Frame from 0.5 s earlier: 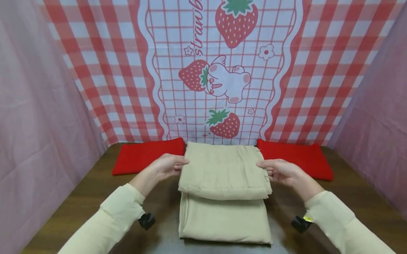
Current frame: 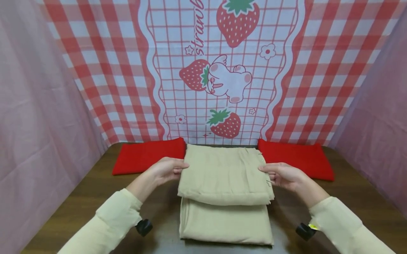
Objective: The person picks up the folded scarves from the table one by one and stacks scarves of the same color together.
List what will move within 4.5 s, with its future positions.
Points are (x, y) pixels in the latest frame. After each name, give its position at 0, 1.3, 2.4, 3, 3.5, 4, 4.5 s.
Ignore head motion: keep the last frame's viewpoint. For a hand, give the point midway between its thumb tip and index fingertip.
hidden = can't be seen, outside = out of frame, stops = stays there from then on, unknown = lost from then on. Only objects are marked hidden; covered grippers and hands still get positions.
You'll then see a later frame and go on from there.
beige folded scarf with frayed edge: (226, 174) (227, 178) (228, 184) (228, 189) (227, 191) (228, 195) (227, 200)
left hand: (192, 161) (192, 164) (192, 169) (192, 174) (191, 176) (190, 181) (190, 187)
right hand: (262, 166) (265, 169) (267, 175) (268, 180) (268, 182) (270, 187) (270, 193)

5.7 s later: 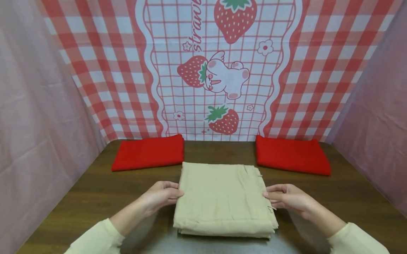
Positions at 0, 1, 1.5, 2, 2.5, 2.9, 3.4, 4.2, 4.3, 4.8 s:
left hand: (186, 189) (203, 185) (214, 209) (213, 219) (209, 219) (208, 218) (208, 216) (202, 213) stops
right hand: (268, 192) (259, 189) (248, 208) (245, 222) (247, 223) (249, 222) (248, 218) (244, 219) stops

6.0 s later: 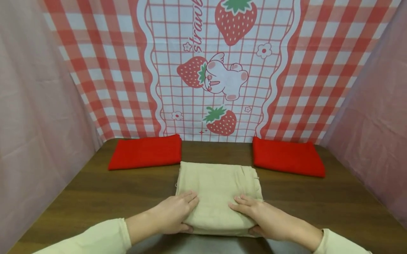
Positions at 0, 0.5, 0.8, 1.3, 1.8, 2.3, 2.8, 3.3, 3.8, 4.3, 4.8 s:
beige folded scarf with frayed edge: (219, 195) (220, 193) (220, 192) (220, 189) (220, 188) (220, 185) (219, 182) (219, 178) (219, 174) (219, 171) (218, 168)
beige folded scarf: (219, 232) (220, 229) (220, 228) (220, 224) (220, 222) (220, 218) (219, 214) (220, 209) (219, 203) (219, 200) (219, 197)
left hand: (200, 212) (200, 209) (200, 209) (199, 208) (199, 207) (199, 205) (199, 202) (201, 198) (202, 192) (202, 188) (202, 185)
right hand: (242, 217) (242, 213) (242, 212) (241, 208) (242, 207) (241, 204) (240, 199) (240, 196) (240, 190) (238, 187) (238, 184)

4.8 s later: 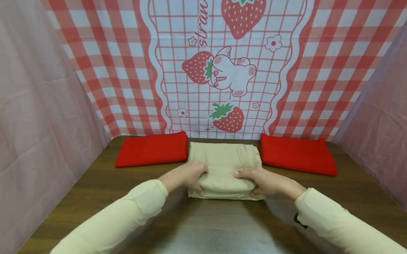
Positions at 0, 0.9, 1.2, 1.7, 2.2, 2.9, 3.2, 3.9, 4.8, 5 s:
beige folded scarf with frayed edge: (225, 167) (225, 163) (225, 162) (225, 160) (225, 158) (224, 156) (224, 156) (224, 155) stops
beige folded scarf: (226, 196) (226, 190) (226, 188) (226, 186) (226, 184) (225, 181) (225, 181) (225, 179) stops
left hand: (208, 183) (210, 177) (210, 175) (210, 174) (210, 172) (210, 170) (211, 170) (210, 168) stops
right hand: (246, 184) (244, 179) (244, 177) (244, 175) (243, 172) (242, 171) (243, 171) (242, 169) (242, 166) (242, 165)

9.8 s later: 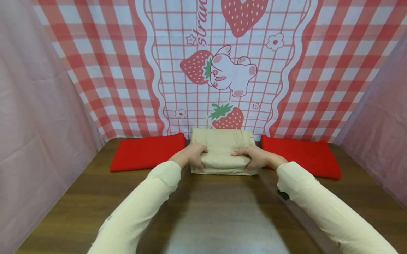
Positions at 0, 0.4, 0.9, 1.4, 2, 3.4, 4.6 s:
left hand: (210, 160) (210, 160) (210, 161) (211, 162) (210, 162) (206, 167) (179, 163)
right hand: (241, 161) (241, 162) (242, 163) (242, 163) (243, 164) (248, 169) (271, 169)

